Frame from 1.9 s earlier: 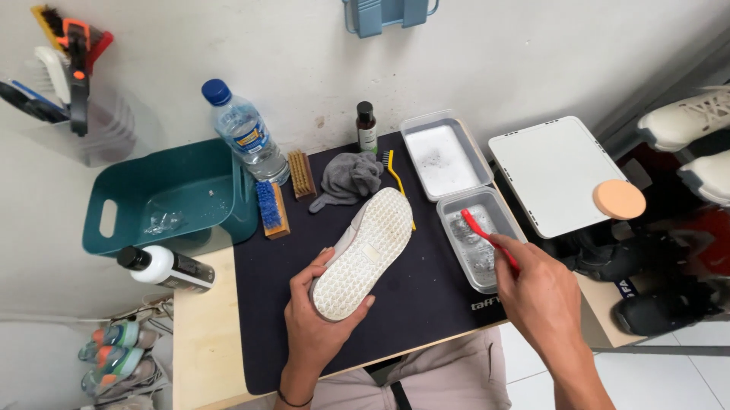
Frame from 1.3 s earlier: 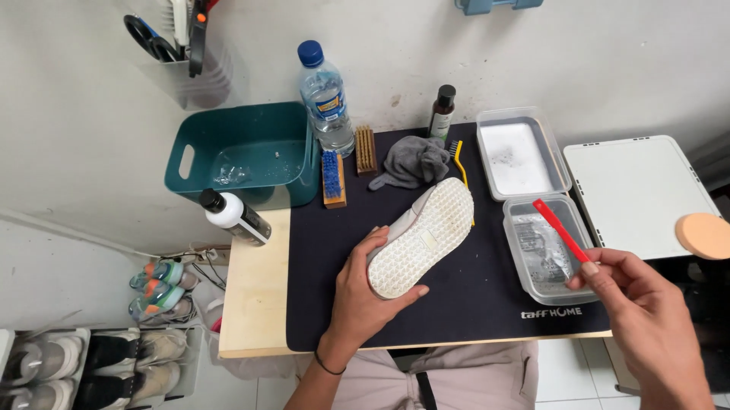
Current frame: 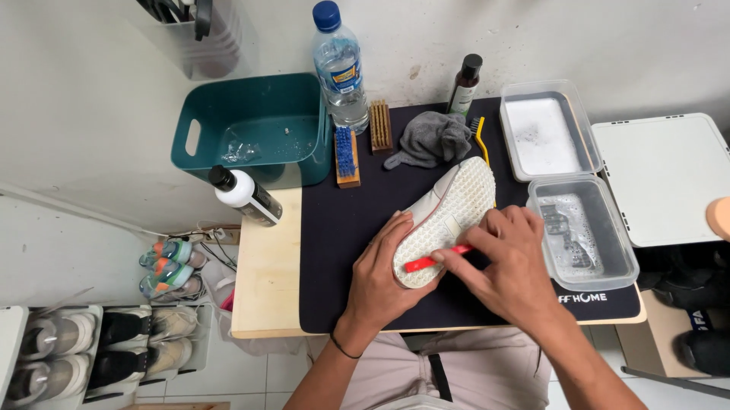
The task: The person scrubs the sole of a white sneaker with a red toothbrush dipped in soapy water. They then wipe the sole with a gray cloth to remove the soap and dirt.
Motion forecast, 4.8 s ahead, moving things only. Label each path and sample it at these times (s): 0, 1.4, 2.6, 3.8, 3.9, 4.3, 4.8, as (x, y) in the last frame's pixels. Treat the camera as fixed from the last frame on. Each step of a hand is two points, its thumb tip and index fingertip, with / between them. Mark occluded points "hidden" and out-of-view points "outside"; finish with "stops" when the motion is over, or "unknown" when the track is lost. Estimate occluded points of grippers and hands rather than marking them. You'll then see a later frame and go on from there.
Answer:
red toothbrush: (456, 252) (460, 254) (443, 285) (470, 269) (448, 292) (473, 265) (459, 270)
right hand: (437, 254)/(463, 253) (433, 249)/(468, 269) (420, 271)/(459, 300) (451, 254)/(477, 291) (427, 271)/(461, 312) (453, 249)/(480, 288) (439, 250)/(469, 291)

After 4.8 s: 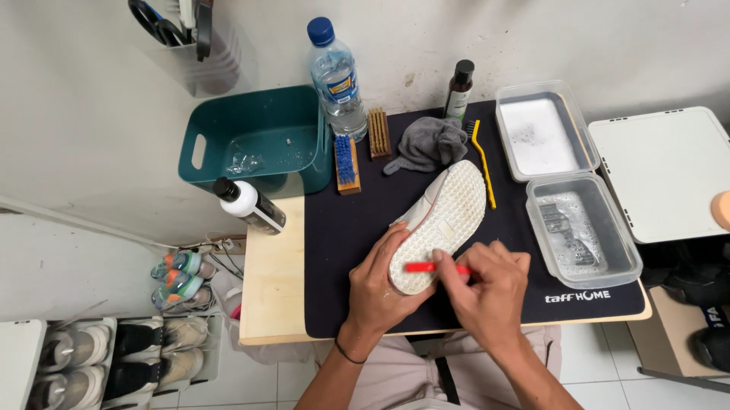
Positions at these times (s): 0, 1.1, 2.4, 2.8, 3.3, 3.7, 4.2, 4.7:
red toothbrush: (457, 270) (438, 270) (446, 258) (442, 252) (452, 250) (434, 271) (443, 240) (444, 239)
right hand: (437, 252)/(468, 290) (408, 269)/(447, 281) (421, 252)/(456, 271) (416, 248)/(449, 267) (426, 242)/(457, 266) (407, 263)/(440, 283) (408, 247)/(436, 252) (413, 244)/(434, 251)

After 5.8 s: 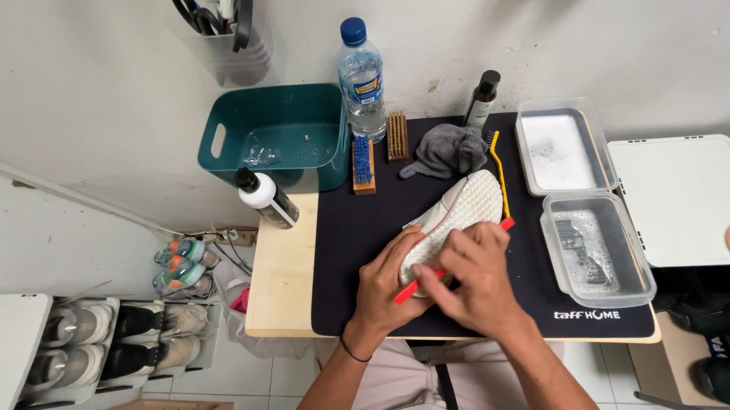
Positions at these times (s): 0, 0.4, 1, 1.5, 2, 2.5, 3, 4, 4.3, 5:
red toothbrush: (451, 263) (454, 263) (458, 272) (463, 265) (477, 251) (479, 246) (480, 240) (480, 241) (481, 238) (547, 228)
left hand: (444, 280)/(424, 235) (446, 276)/(421, 234) (440, 280)/(424, 234) (446, 280)/(424, 235) (447, 277)/(423, 234) (446, 278)/(424, 232) (447, 276)/(422, 230) (445, 275)/(419, 228) (446, 272)/(419, 227) (450, 271)/(415, 222)
right hand: (416, 267)/(437, 275) (423, 256)/(452, 269) (423, 272)/(442, 286) (427, 265)/(446, 279) (442, 249)/(468, 264) (446, 242)/(462, 255) (448, 236)/(466, 251) (448, 237)/(466, 252) (450, 233)/(468, 249) (552, 221)/(545, 226)

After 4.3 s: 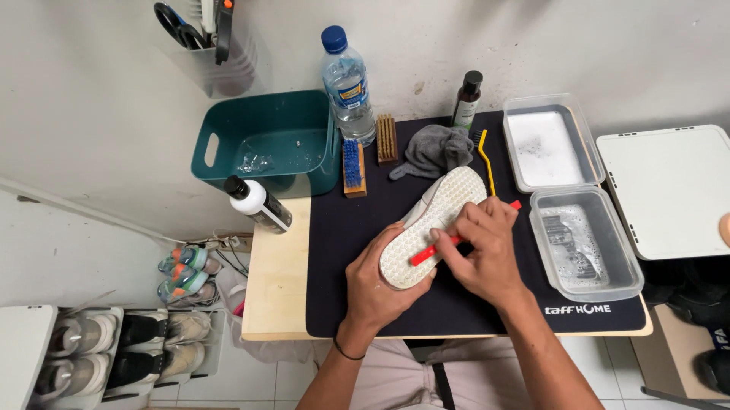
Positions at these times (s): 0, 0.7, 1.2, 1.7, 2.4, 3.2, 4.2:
red toothbrush: (463, 236) (527, 224) (575, 161) (562, 144) (587, 183) (575, 236) (569, 240)
left hand: (431, 270)/(403, 227) (433, 269)/(398, 222) (446, 263)/(405, 228) (440, 255)/(398, 220) (446, 259)/(407, 221) (447, 259)/(407, 220) (444, 269)/(404, 219)
right hand: (433, 231)/(451, 247) (531, 216)/(525, 221) (586, 162)/(575, 160) (574, 146)/(565, 144) (603, 196)/(585, 175) (594, 247)/(574, 230) (571, 249)/(565, 233)

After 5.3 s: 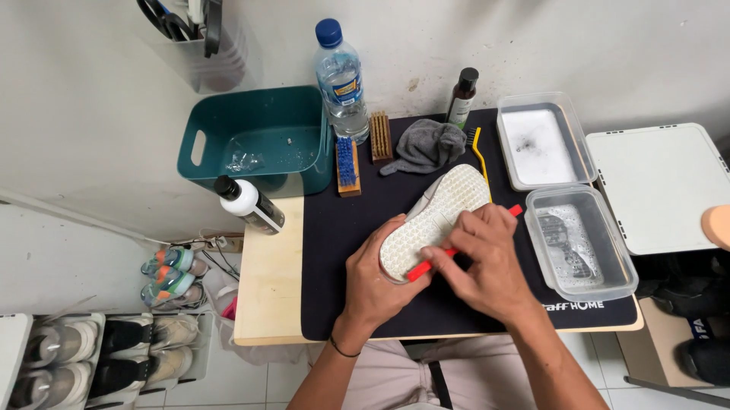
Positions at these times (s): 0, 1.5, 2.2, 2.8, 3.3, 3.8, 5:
red toothbrush: (462, 245) (452, 251) (467, 235) (467, 245) (475, 239) (468, 239) (450, 267)
right hand: (423, 251)/(444, 258) (414, 256)/(433, 265) (434, 232)/(453, 246) (435, 242)/(454, 254) (444, 232)/(457, 250) (438, 233)/(454, 249) (416, 262)/(437, 279)

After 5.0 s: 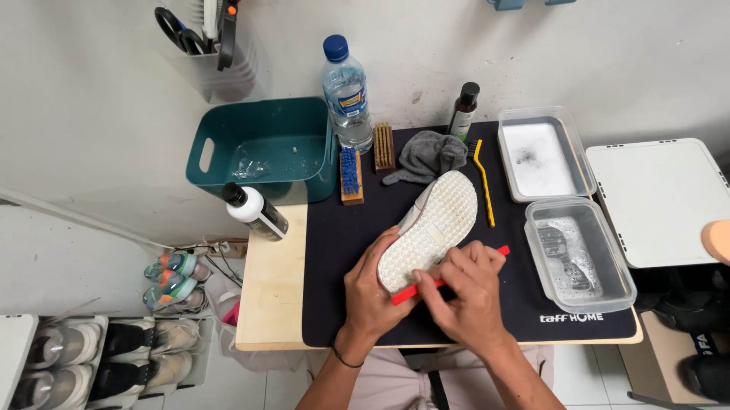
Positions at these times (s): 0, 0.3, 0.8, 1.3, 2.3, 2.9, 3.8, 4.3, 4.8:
red toothbrush: (449, 276) (461, 272) (452, 284) (454, 287) (460, 271) (443, 282) (465, 263) (454, 271) (447, 275)
right hand: (416, 270)/(436, 287) (428, 263)/(444, 282) (422, 272)/(434, 291) (423, 272)/(433, 294) (430, 257)/(443, 275) (410, 272)/(424, 292) (437, 250)/(451, 270) (421, 262)/(436, 274) (416, 266)/(434, 285)

